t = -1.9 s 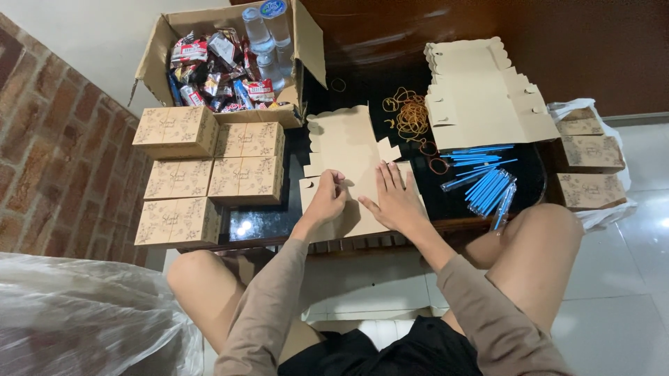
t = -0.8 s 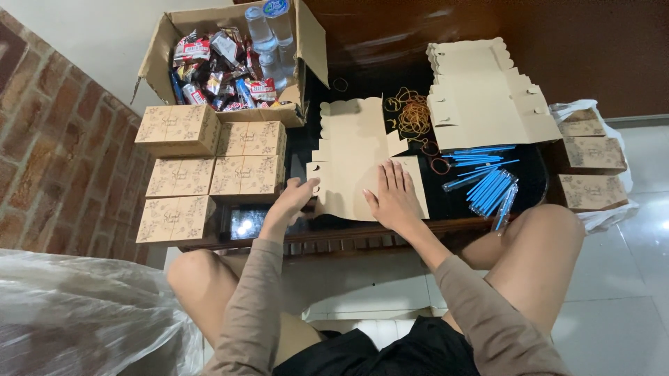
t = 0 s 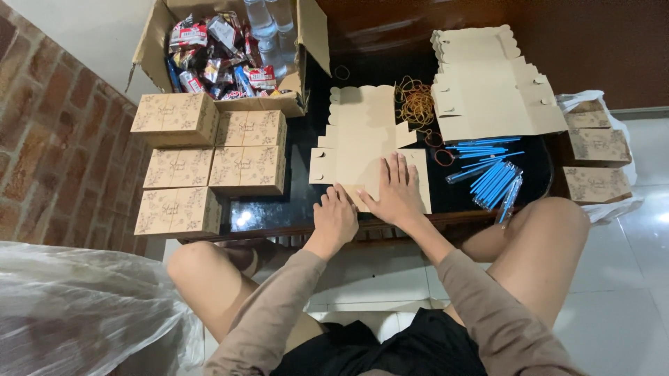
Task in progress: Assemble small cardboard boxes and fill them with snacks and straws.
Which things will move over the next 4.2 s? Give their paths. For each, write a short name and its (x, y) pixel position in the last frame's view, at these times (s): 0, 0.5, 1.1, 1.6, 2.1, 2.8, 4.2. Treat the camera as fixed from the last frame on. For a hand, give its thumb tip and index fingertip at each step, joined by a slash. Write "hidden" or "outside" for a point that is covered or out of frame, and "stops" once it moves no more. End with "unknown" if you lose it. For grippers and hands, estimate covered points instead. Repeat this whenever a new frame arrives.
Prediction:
left hand: (355, 208)/(338, 193) (350, 238)/(335, 221) (350, 209)/(337, 201) (329, 171)/(304, 161) (355, 221)/(344, 193) (349, 193)/(339, 167) (339, 199)/(335, 170)
right hand: (358, 191)/(383, 160) (358, 192)/(379, 159) (363, 199)/(353, 177) (362, 197)/(353, 175) (364, 197)/(360, 166) (361, 197)/(359, 176) (362, 203)/(360, 182)

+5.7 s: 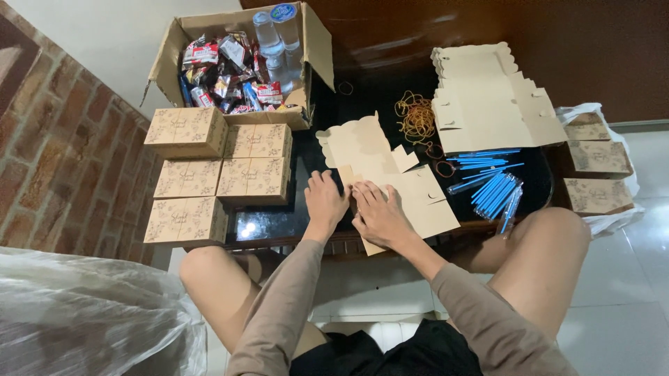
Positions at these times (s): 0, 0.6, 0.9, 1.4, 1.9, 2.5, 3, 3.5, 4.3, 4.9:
kraft cardboard box blank: (376, 175) (380, 176) (382, 174) (382, 174) (385, 174) (383, 161) (383, 162) (382, 163) (376, 166) (367, 164)
left hand: (347, 187)/(328, 173) (340, 172)/(336, 156) (339, 156)/(332, 140) (339, 155)/(322, 133) (342, 157)/(333, 140) (381, 215)/(366, 190) (400, 231)/(393, 205) (407, 247)/(414, 230) (358, 231)/(364, 207) (359, 210)/(367, 200)
right hand: (359, 215)/(353, 192) (360, 216)/(353, 192) (359, 215)/(354, 193) (361, 215)/(355, 191) (362, 215)/(356, 191) (378, 195)/(374, 169) (392, 200)/(393, 177) (391, 201)/(397, 174) (391, 232)/(394, 184) (391, 205)/(389, 203)

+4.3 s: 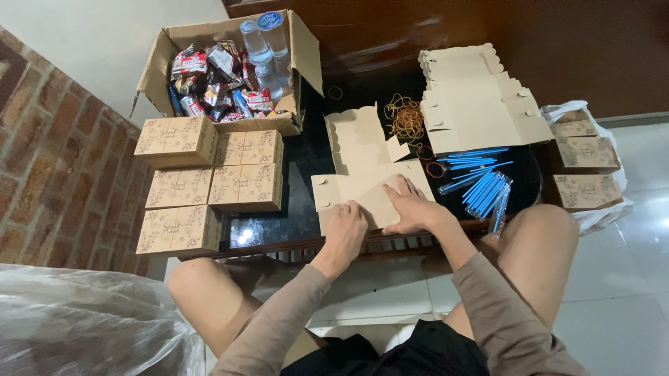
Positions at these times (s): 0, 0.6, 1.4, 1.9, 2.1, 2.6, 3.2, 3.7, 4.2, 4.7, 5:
kraft cardboard box blank: (366, 170) (357, 169) (347, 166) stops
left hand: (351, 236)/(356, 211) (351, 214)/(359, 204) (322, 214)/(323, 205) (332, 214)/(334, 209) (357, 213)/(358, 207) (370, 210)/(378, 196) (383, 198)/(377, 194) (384, 199)/(387, 181) (383, 194)/(373, 170) (378, 191)/(375, 193) (378, 190)/(376, 196)
right hand: (383, 235)/(385, 187) (382, 208)/(380, 207) (397, 210)/(393, 200) (396, 209)/(397, 206) (396, 214)/(397, 209) (397, 203)/(393, 198) (399, 191)/(408, 185) (399, 188)/(404, 188) (383, 187)/(380, 189) (378, 187)/(381, 193) (380, 188)/(385, 194)

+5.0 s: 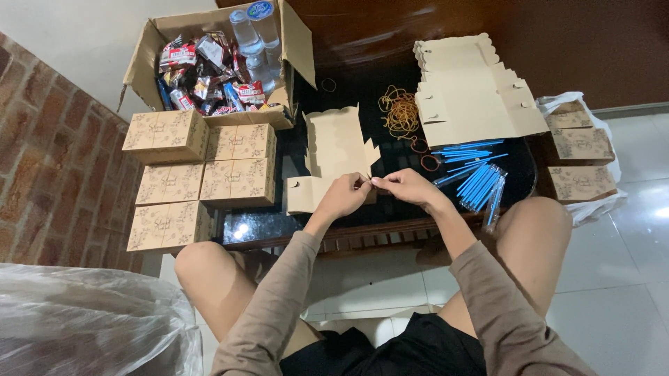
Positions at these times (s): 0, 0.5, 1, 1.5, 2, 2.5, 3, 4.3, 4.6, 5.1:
kraft cardboard box blank: (338, 161) (337, 160) (337, 160) (336, 160) (337, 160) (337, 159) (337, 159) (337, 158) (345, 157) (361, 154)
left hand: (371, 184)/(370, 190) (369, 182)/(367, 190) (368, 183)/(367, 190) (372, 186)/(372, 186) (369, 185)/(369, 189) (371, 185)/(372, 186) (372, 188)/(373, 188) (358, 198)/(362, 201) (343, 203)/(346, 200) (337, 211)/(338, 199)
right hand: (373, 181)/(379, 188) (386, 183)/(382, 191) (384, 186)/(386, 195) (379, 188)/(387, 197) (382, 177)/(379, 187) (377, 182)/(375, 188) (374, 182)/(375, 188) (382, 201)/(379, 197) (384, 199)/(390, 200) (370, 209)/(377, 177)

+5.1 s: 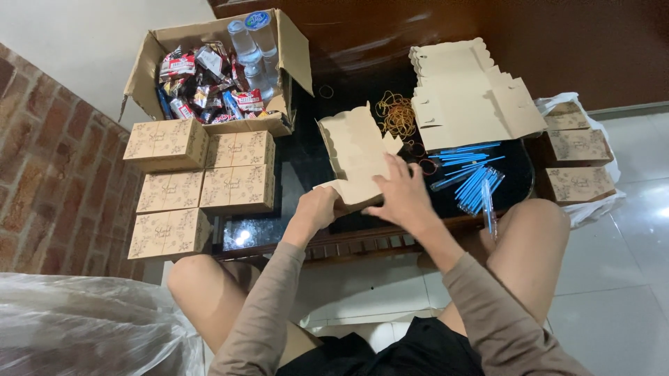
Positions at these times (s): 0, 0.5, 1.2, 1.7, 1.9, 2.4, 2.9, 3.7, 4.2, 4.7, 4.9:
left hand: (335, 215)/(337, 203) (320, 202)/(319, 197) (347, 180)/(342, 183) (340, 182)/(340, 182) (342, 183)/(340, 184) (326, 186)/(317, 179) (318, 189)/(317, 183) (345, 188)/(346, 191) (343, 189)/(345, 194) stops
right hand: (368, 213)/(374, 181) (343, 192)/(357, 208) (347, 190)/(364, 210) (349, 192)/(349, 196) (349, 192)/(349, 195) (349, 193)/(352, 200) (350, 192)/(351, 197) (349, 191)/(351, 199) (348, 197)/(347, 197) stops

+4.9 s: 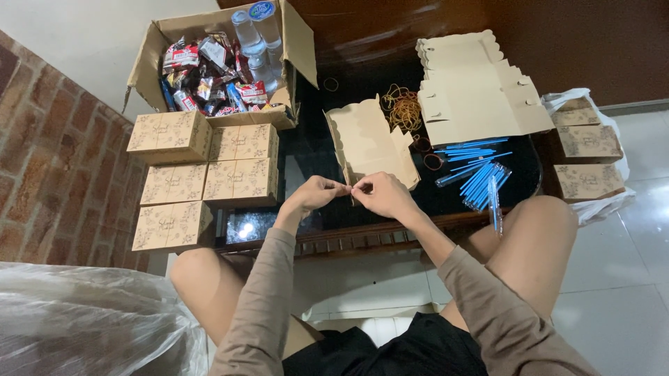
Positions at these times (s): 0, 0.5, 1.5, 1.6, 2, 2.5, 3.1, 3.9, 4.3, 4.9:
right hand: (353, 191)/(352, 194) (358, 190)/(359, 193) (360, 188)/(359, 192) (361, 188)/(360, 193) (362, 188)/(362, 194) (364, 189)/(362, 192) (357, 190)/(357, 192) (365, 186)/(365, 189) (366, 184)/(366, 188) (362, 187)/(363, 194)

